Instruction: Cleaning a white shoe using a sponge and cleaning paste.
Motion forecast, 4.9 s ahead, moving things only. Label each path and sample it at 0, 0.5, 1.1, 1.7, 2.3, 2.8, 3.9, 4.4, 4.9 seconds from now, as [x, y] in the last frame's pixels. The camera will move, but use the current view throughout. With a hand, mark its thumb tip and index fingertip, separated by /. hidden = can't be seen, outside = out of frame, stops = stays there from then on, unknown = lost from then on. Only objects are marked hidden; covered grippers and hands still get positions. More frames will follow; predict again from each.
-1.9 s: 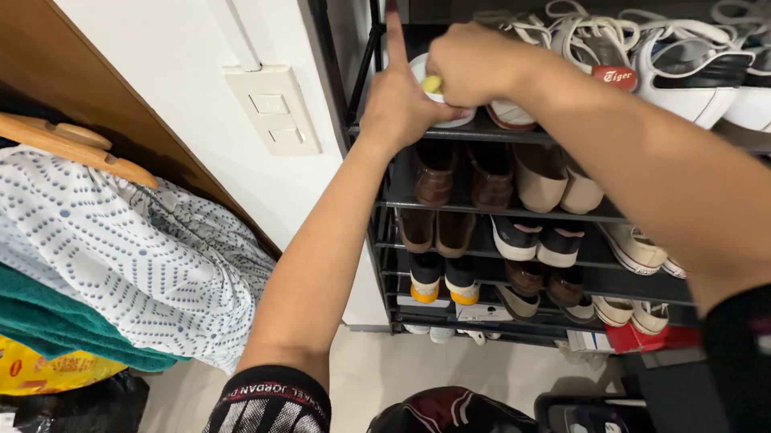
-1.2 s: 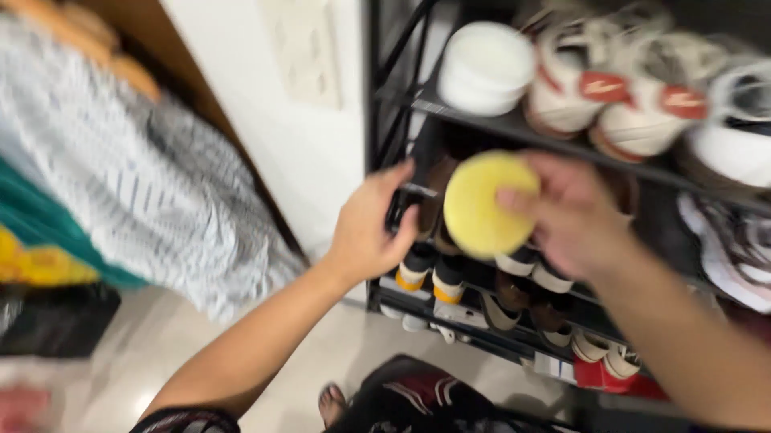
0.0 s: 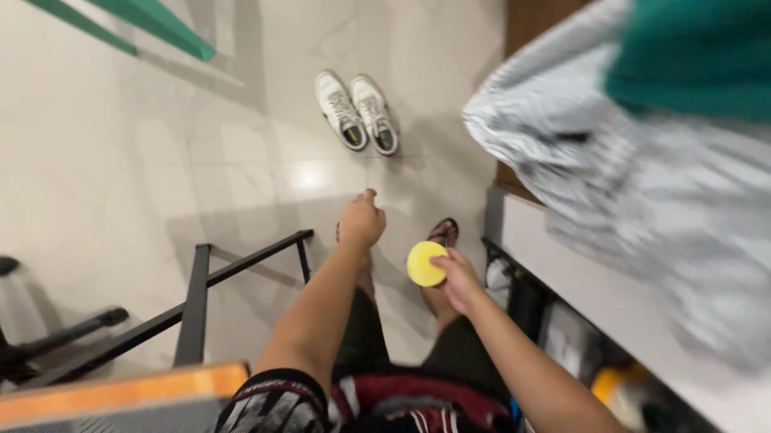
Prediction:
round yellow sponge: [426, 263] [426, 235] [433, 238] [460, 307] [504, 405] outside outside outside hidden
white sneaker with navy stripes: [341, 111] [341, 111] [322, 99] [363, 240] [463, 266] [395, 232] [566, 415] outside outside
white sneaker with navy stripes: [375, 114] [375, 114] [364, 89] [413, 239] [516, 349] outside outside stops
left hand: [376, 208]/[371, 193] [377, 153]/[385, 122] [382, 136]/[370, 127] [424, 281]/[405, 271] [501, 334]/[522, 297] [428, 285]/[424, 266] outside outside outside
right hand: [433, 257]/[429, 249] [430, 229]/[425, 223] [440, 234]/[439, 229] [464, 307]/[458, 277] [506, 400]/[505, 383] outside outside outside unknown

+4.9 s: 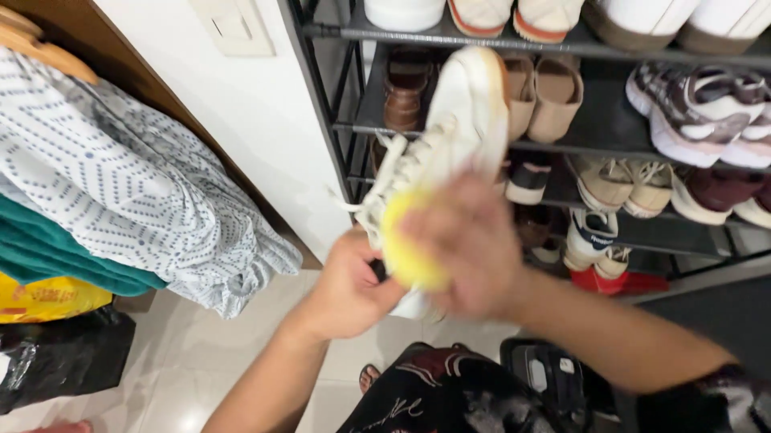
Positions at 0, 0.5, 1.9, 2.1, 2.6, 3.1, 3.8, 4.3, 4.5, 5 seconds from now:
round yellow sponge: [412, 238] [433, 213] [403, 189] [400, 221] [412, 153] [413, 323] [439, 129] [442, 177] [444, 63] [396, 249]
white sneaker with navy stripes: [440, 162] [433, 178] [395, 177] [389, 165] [387, 176] [363, 169] [391, 192] [394, 200] [404, 198] [352, 162]
left hand: [415, 273]/[426, 264] [422, 272]/[426, 257] [354, 223]/[381, 227] [347, 211]/[376, 203] [354, 201]/[380, 182] [340, 217]/[357, 192] [402, 267]/[409, 248] [397, 273]/[402, 241] [401, 269]/[406, 240] [347, 231]/[352, 227]
right hand: [431, 252]/[420, 213] [454, 224]/[428, 200] [423, 224]/[390, 182] [426, 235]/[393, 209] [430, 178]/[407, 133] [440, 309]/[407, 278] [443, 154]/[443, 123] [455, 171]/[451, 145] [447, 83]/[454, 73] [399, 238]/[407, 214]

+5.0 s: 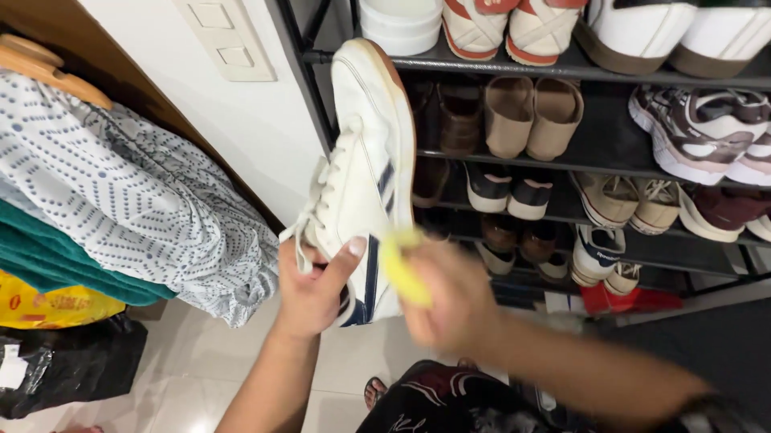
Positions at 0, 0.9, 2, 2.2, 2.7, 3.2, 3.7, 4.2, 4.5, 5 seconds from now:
round yellow sponge: [405, 267] [388, 255] [409, 333] [423, 249] [507, 248] [511, 160] [499, 87] [427, 118] [511, 119] [446, 203]
white sneaker with navy stripes: [363, 180] [429, 197] [401, 208] [399, 193] [417, 181] [403, 200] [370, 196] [377, 191] [399, 175] [419, 152]
left hand: [358, 247]/[362, 243] [328, 242]/[403, 261] [308, 244]/[372, 222] [311, 226]/[364, 205] [404, 276]/[405, 252] [390, 261]/[384, 220] [381, 250]/[378, 220] [380, 239]/[390, 224] [339, 228]/[372, 185] [347, 206]/[402, 163]
right hand: [408, 256]/[415, 233] [417, 287]/[394, 270] [434, 352]/[397, 344] [441, 346]/[406, 339] [477, 297]/[465, 261] [524, 150]/[514, 147] [521, 95]/[506, 99] [449, 161]/[435, 120] [487, 147]/[497, 134] [451, 225]/[467, 198]

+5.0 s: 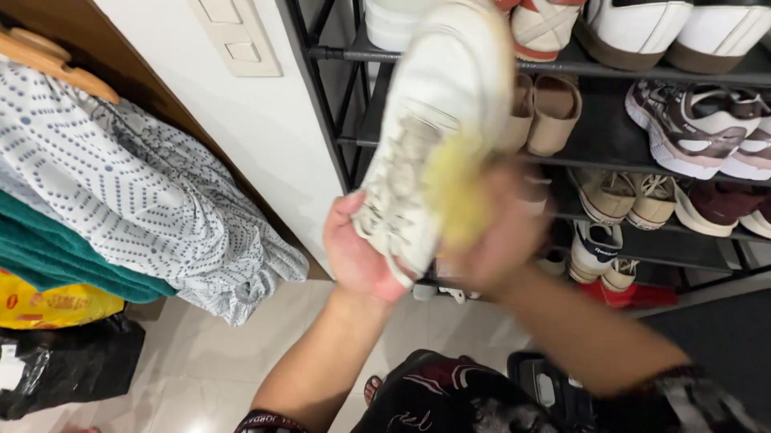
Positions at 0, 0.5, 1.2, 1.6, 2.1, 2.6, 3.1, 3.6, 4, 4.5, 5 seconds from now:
round yellow sponge: [455, 189] [448, 224] [431, 191] [495, 149] [445, 240] [480, 198] [488, 175] [446, 208] [535, 124] [386, 236] [463, 165]
white sneaker with navy stripes: [428, 142] [437, 156] [386, 206] [392, 241] [409, 235] [404, 241] [397, 228] [391, 205] [388, 212] [387, 230] [382, 250]
left hand: [357, 194]/[410, 152] [359, 204]/[416, 169] [436, 263]/[447, 250] [454, 288]/[457, 277] [467, 284]/[477, 257] [465, 275]/[470, 245] [456, 278]/[461, 251] [427, 288]/[430, 249] [418, 285]/[417, 234] [449, 266]/[452, 235] [450, 273]/[452, 237]
right hand: [460, 210]/[476, 184] [515, 126]/[528, 105] [468, 211]/[457, 171] [497, 170]/[484, 146] [478, 241]/[467, 221] [484, 219]/[476, 193] [471, 218]/[457, 194] [458, 235]/[446, 207] [544, 142]/[531, 123] [434, 260]/[404, 230] [477, 187]/[454, 174]

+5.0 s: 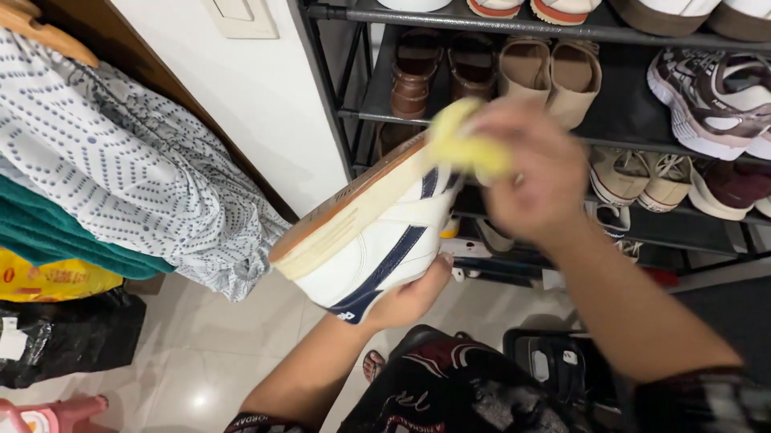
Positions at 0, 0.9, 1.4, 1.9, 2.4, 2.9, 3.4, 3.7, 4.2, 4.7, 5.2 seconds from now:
round yellow sponge: [465, 141] [318, 201] [365, 210] [420, 214] [338, 211] [368, 173] [488, 85] [227, 230] [354, 124] [322, 222] [478, 134]
white sneaker with navy stripes: [373, 235] [461, 252] [353, 180] [370, 181] [341, 144] [318, 165] [292, 188] [301, 175] [254, 232] [333, 198] [384, 173]
left hand: [447, 258]/[450, 219] [442, 262]/[446, 246] [425, 264]/[437, 247] [406, 233]/[419, 223] [276, 207]/[354, 192] [215, 232]/[250, 162] [275, 249]/[282, 183] [317, 286]/[322, 234] [313, 271]/[306, 233] [365, 282]/[380, 237] [327, 226]/[364, 152]
right hand: [480, 168]/[454, 151] [347, 194]/[308, 182] [396, 219]/[358, 212] [450, 216]/[412, 216] [385, 217]/[354, 189] [354, 229]/[323, 200] [488, 106]/[485, 79] [265, 250]/[238, 218] [358, 166]/[336, 128] [383, 212]/[367, 162] [479, 174]/[471, 140]

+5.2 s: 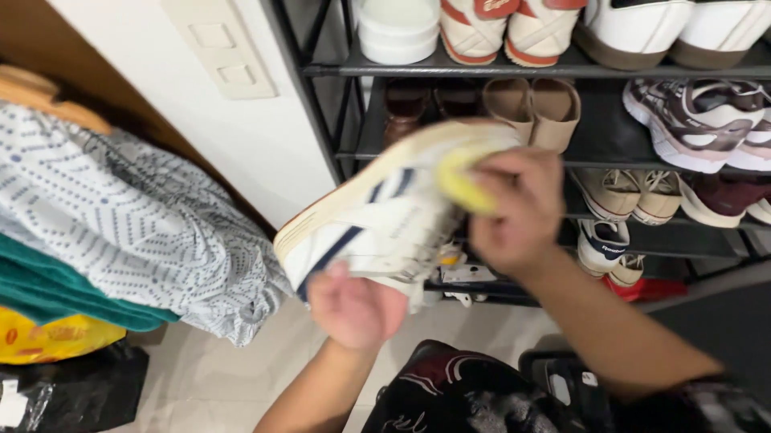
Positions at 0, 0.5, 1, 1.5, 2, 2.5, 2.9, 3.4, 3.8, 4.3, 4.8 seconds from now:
round yellow sponge: [467, 178] [475, 170] [513, 165] [439, 260] [440, 205] [447, 238] [462, 207] hidden hidden hidden [552, 156]
white sneaker with navy stripes: [385, 216] [414, 193] [428, 169] [419, 146] [421, 140] [414, 145] [413, 144] [469, 167] [449, 182] [467, 190] [414, 235]
left hand: [336, 268]/[367, 199] [365, 247]/[388, 182] [336, 211]/[391, 174] [336, 204]/[395, 170] [339, 201]/[395, 169] [327, 201]/[390, 166] [339, 199]/[394, 166] [380, 197]/[438, 177] [367, 193]/[431, 163] [336, 204]/[433, 172] [441, 294]/[433, 232]
right hand: [472, 213]/[462, 184] [491, 174]/[494, 156] [500, 179]/[519, 157] [448, 260]/[454, 252] [451, 222]/[456, 207] [440, 255]/[440, 235] [465, 215]/[472, 196] [487, 138]/[443, 135] [482, 159]/[438, 157] [461, 216]/[428, 208] [551, 176]/[548, 160]

